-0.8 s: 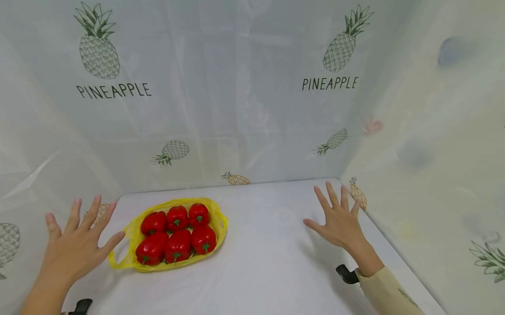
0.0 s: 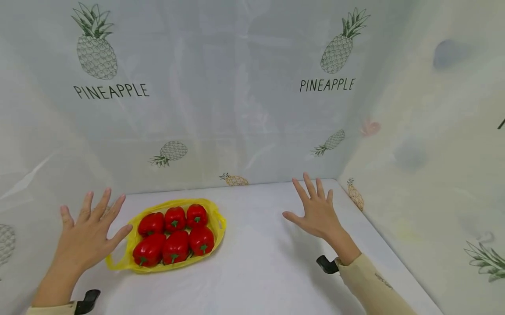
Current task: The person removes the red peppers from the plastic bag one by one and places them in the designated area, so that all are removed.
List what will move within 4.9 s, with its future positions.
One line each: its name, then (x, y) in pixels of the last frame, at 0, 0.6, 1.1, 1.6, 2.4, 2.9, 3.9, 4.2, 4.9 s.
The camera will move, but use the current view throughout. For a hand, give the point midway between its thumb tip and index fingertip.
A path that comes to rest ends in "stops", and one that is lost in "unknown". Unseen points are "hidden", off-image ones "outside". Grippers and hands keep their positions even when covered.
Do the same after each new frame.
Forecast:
left hand: (125, 214) (121, 216) (122, 219) (128, 222) (132, 234) (133, 239) (133, 244) stops
right hand: (291, 198) (277, 200) (263, 204) (243, 208) (212, 221) (199, 234) (197, 243) stops

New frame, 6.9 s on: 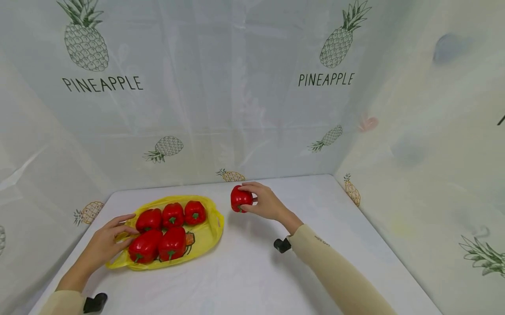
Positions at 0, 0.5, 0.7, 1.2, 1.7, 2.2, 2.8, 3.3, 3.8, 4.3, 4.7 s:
right hand: (240, 200) (248, 200) (248, 202) (246, 204) (244, 205) (242, 206) (242, 207) (242, 206) (242, 206) (241, 203) (227, 203)

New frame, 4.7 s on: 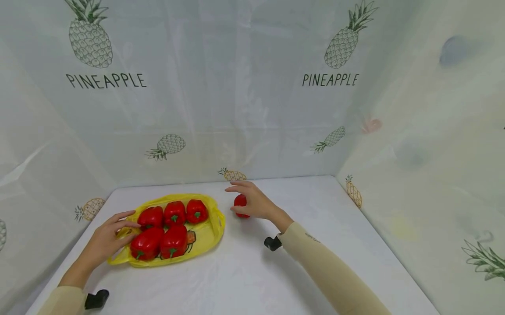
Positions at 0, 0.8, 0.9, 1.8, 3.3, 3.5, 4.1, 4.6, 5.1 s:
red bell pepper: (174, 242) (174, 242) (174, 242) (174, 242) (174, 245) (174, 245) (174, 246) (189, 230) (226, 204)
right hand: (228, 202) (199, 214) (196, 217) (176, 234) (168, 247) (168, 247) (168, 247) (185, 232) (222, 205)

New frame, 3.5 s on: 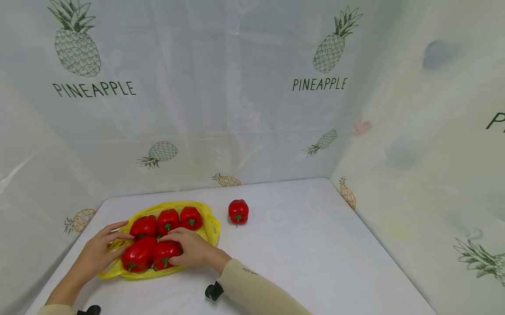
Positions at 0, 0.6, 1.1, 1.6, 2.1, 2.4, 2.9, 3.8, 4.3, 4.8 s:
red bell pepper: (167, 254) (168, 255) (183, 238) (220, 210) (249, 193) (260, 195) (268, 200) (268, 207) stops
right hand: (161, 256) (161, 256) (178, 239) (216, 210) (246, 193) (258, 194) (268, 199) (268, 206) stops

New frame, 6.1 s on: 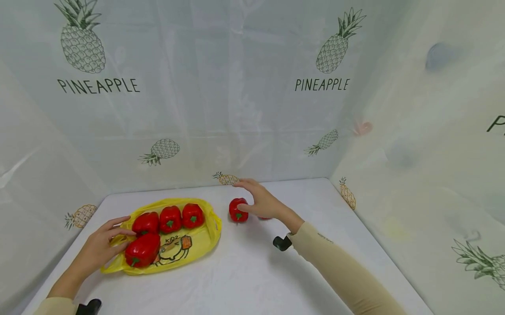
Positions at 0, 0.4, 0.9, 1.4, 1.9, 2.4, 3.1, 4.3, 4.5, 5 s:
red bell pepper: (142, 251) (142, 251) (142, 251) (142, 251) (142, 251) (141, 253) (143, 255) (209, 232) (221, 227) (246, 213)
right hand: (235, 197) (207, 211) (176, 228) (158, 243) (138, 253) (134, 256) (137, 257) (204, 232) (216, 227) (245, 211)

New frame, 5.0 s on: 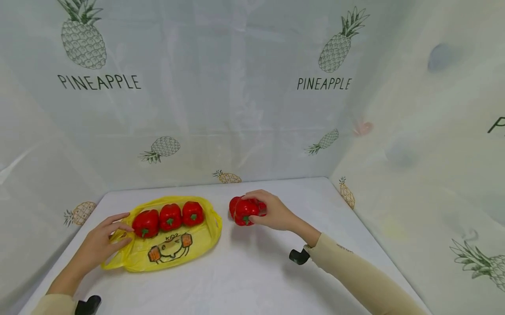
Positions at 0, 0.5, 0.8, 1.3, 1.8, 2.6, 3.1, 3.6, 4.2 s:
red bell pepper: (247, 212) (277, 199) (287, 196) (292, 199) (293, 202) stops
right hand: (246, 210) (276, 199) (287, 195) (293, 198) (294, 201) (296, 203) (296, 202) (296, 201) (288, 192)

